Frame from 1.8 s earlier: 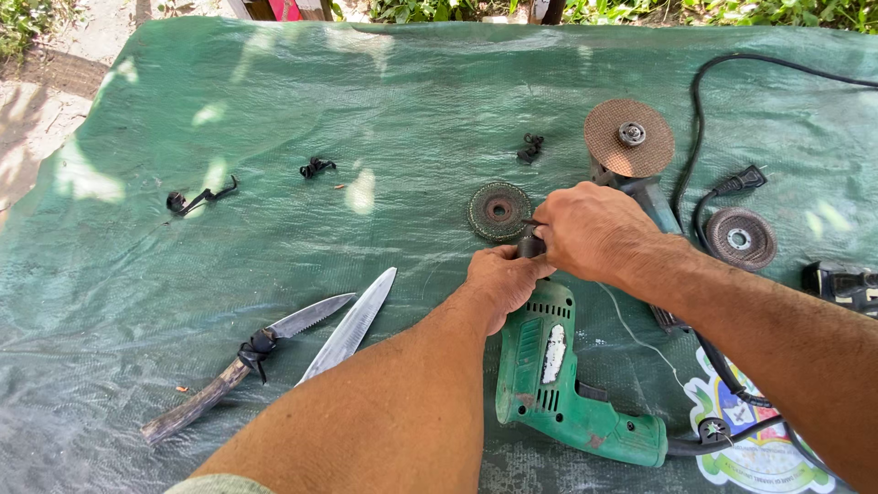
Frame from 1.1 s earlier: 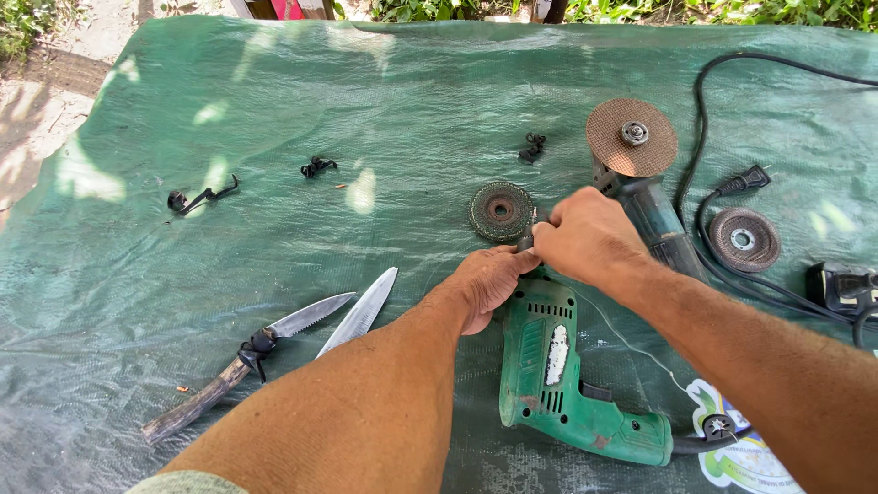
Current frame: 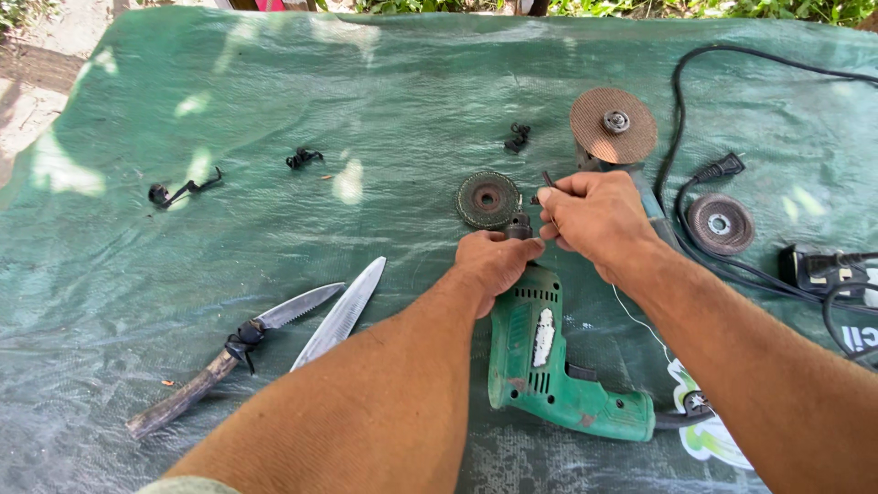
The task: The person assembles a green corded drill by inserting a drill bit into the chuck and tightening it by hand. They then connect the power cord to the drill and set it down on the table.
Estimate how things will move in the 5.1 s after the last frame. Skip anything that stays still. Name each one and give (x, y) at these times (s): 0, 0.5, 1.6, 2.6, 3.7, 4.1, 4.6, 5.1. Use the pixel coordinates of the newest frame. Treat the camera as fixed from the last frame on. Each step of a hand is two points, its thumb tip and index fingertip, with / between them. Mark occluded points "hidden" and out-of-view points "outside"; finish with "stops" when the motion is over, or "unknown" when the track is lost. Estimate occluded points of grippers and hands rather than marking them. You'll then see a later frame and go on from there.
metal chuck key on a string: (546, 192) (518, 205) hidden hidden (549, 180) (530, 196) (549, 218) (545, 221)
left hand: (542, 245)/(523, 246) (540, 249)/(534, 244) (542, 251)/(533, 250) (528, 259)/(531, 241) (545, 246)/(533, 253) (539, 251)/(532, 250) (542, 241)/(532, 242) (536, 233)/(527, 246)
right hand: (541, 194)/(539, 201) (518, 212)/(521, 204) (509, 232)/(524, 217) (520, 230)/(526, 216) (541, 182)/(536, 190) (530, 204)/(535, 207) (543, 216)/(536, 217) (541, 225)/(537, 226)

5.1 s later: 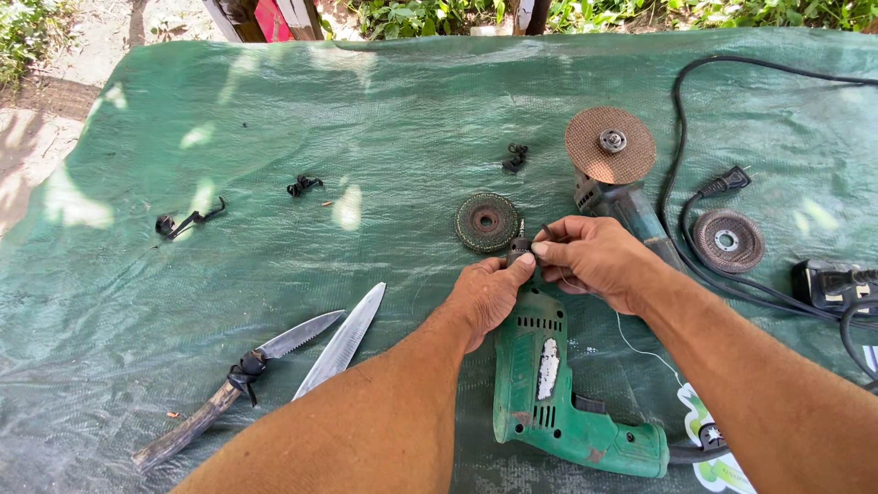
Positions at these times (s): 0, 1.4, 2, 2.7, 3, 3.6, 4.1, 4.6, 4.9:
metal chuck key on a string: (542, 243) (561, 262) (554, 259) (560, 253) (556, 251) (564, 256) (557, 248) (554, 244) (554, 251)
right hand: (538, 248)/(535, 248) (542, 247)/(551, 259) (548, 245)/(549, 260) (549, 241)/(553, 253) (547, 240)/(547, 251) (553, 237)/(551, 252) (552, 242)/(553, 257) (545, 235)/(549, 252) (549, 239)/(551, 249)

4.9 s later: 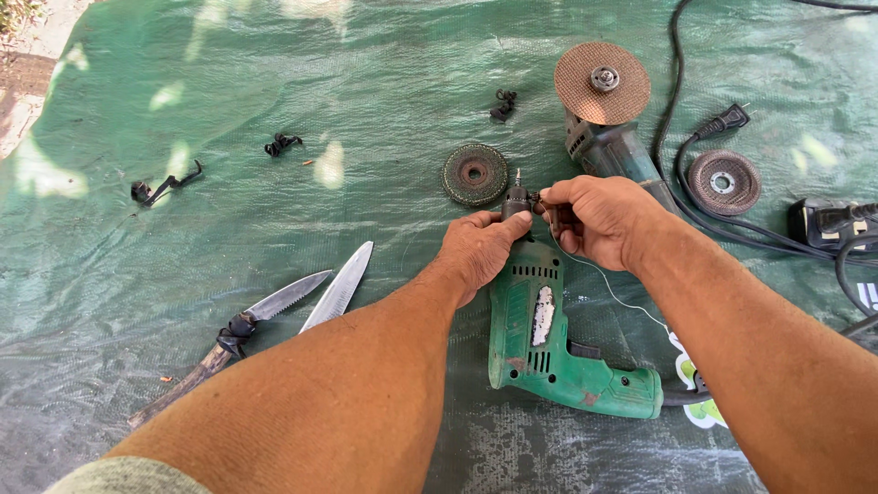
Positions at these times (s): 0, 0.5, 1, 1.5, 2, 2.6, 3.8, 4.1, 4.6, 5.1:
metal chuck key on a string: (547, 204) (547, 203) (538, 189) (541, 192) (541, 190) (541, 187) (536, 199) (534, 204) (526, 189) (553, 182)
right hand: (541, 192)/(544, 203) (539, 196)/(538, 209) (537, 200)/(534, 198) (536, 204)/(537, 201) (543, 196)/(538, 196) (538, 193)/(537, 198) (524, 193)/(525, 199) (522, 189)/(527, 203) (522, 198)/(524, 201) (542, 184)/(541, 186)

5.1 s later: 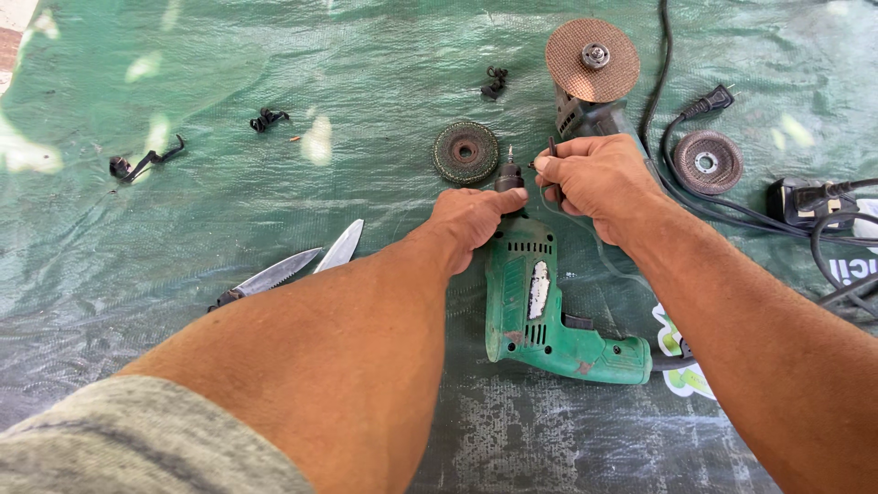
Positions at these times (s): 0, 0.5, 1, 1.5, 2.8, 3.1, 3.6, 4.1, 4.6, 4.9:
green corded drill: (535, 302) (542, 301) (538, 295) (538, 288) (540, 291) (538, 286) stops
metal chuck key on a string: (550, 161) (537, 163) (532, 172) (535, 168) (514, 169) (499, 143) (497, 140) (494, 140) (484, 145) (527, 139)
left hand: (529, 190)/(517, 208) (534, 190)/(518, 202) (540, 203)/(522, 200) (534, 198)/(519, 194) (478, 165)/(507, 177) (473, 163)/(505, 172) (476, 165)/(510, 176) (477, 165)/(506, 174) (476, 167)/(506, 178) (484, 160)/(515, 174)
right hand: (539, 162)/(539, 164) (527, 165)/(532, 178) (523, 156)/(528, 166) (520, 152)/(522, 161) (489, 145)/(498, 151) (484, 137)/(493, 146) (496, 143)/(504, 137) (491, 145)/(492, 130) (493, 160)/(492, 144) (529, 130)/(528, 140)

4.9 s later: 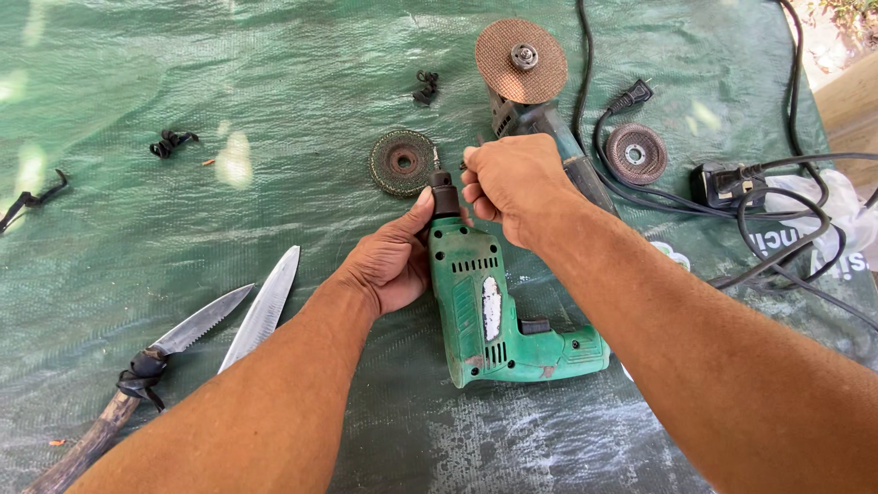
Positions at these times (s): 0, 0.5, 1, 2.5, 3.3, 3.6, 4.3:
metal chuck key on a string: (466, 165) (473, 161) (444, 170) (469, 206) (475, 166) (454, 171) (464, 173)
left hand: (425, 190)/(457, 200) (426, 186)/(468, 207) (429, 195)/(459, 204) (428, 196)/(464, 208) (446, 194)/(474, 208) (448, 199)/(475, 211) (436, 187)/(474, 208)
right hand: (467, 155)/(468, 166) (466, 158)/(464, 171) (441, 178)/(439, 165) (446, 179)/(451, 196) (463, 172)/(465, 189) (455, 185)/(463, 197) (465, 190)/(478, 209)

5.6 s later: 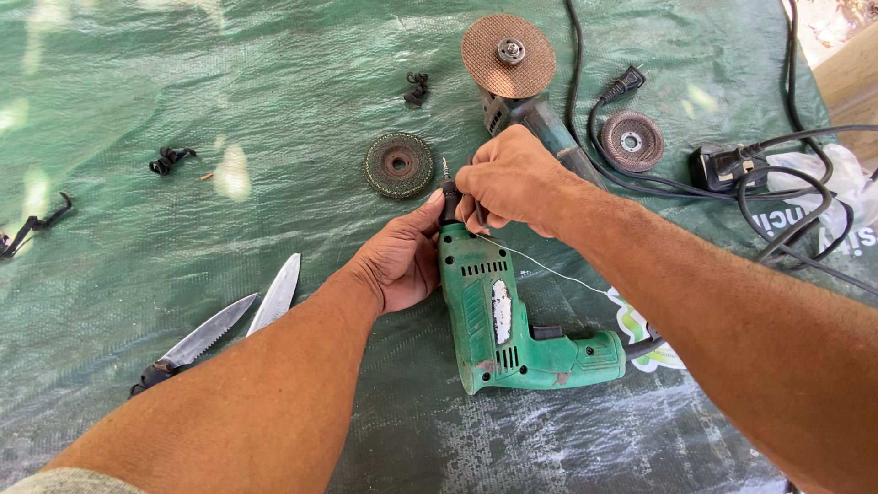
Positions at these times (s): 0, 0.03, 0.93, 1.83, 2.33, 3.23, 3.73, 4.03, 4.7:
metal chuck key on a string: (475, 206) (474, 206) (504, 154) (456, 176) (448, 171) (446, 201) (444, 199) (451, 170) (477, 163)
right hand: (464, 182)/(470, 200) (466, 182)/(471, 200) (494, 168)/(500, 190) (462, 189)/(466, 190) (450, 181)/(465, 181) (449, 183)/(454, 197) (453, 183)/(459, 204) (450, 184)/(465, 193) (472, 181)/(468, 183)

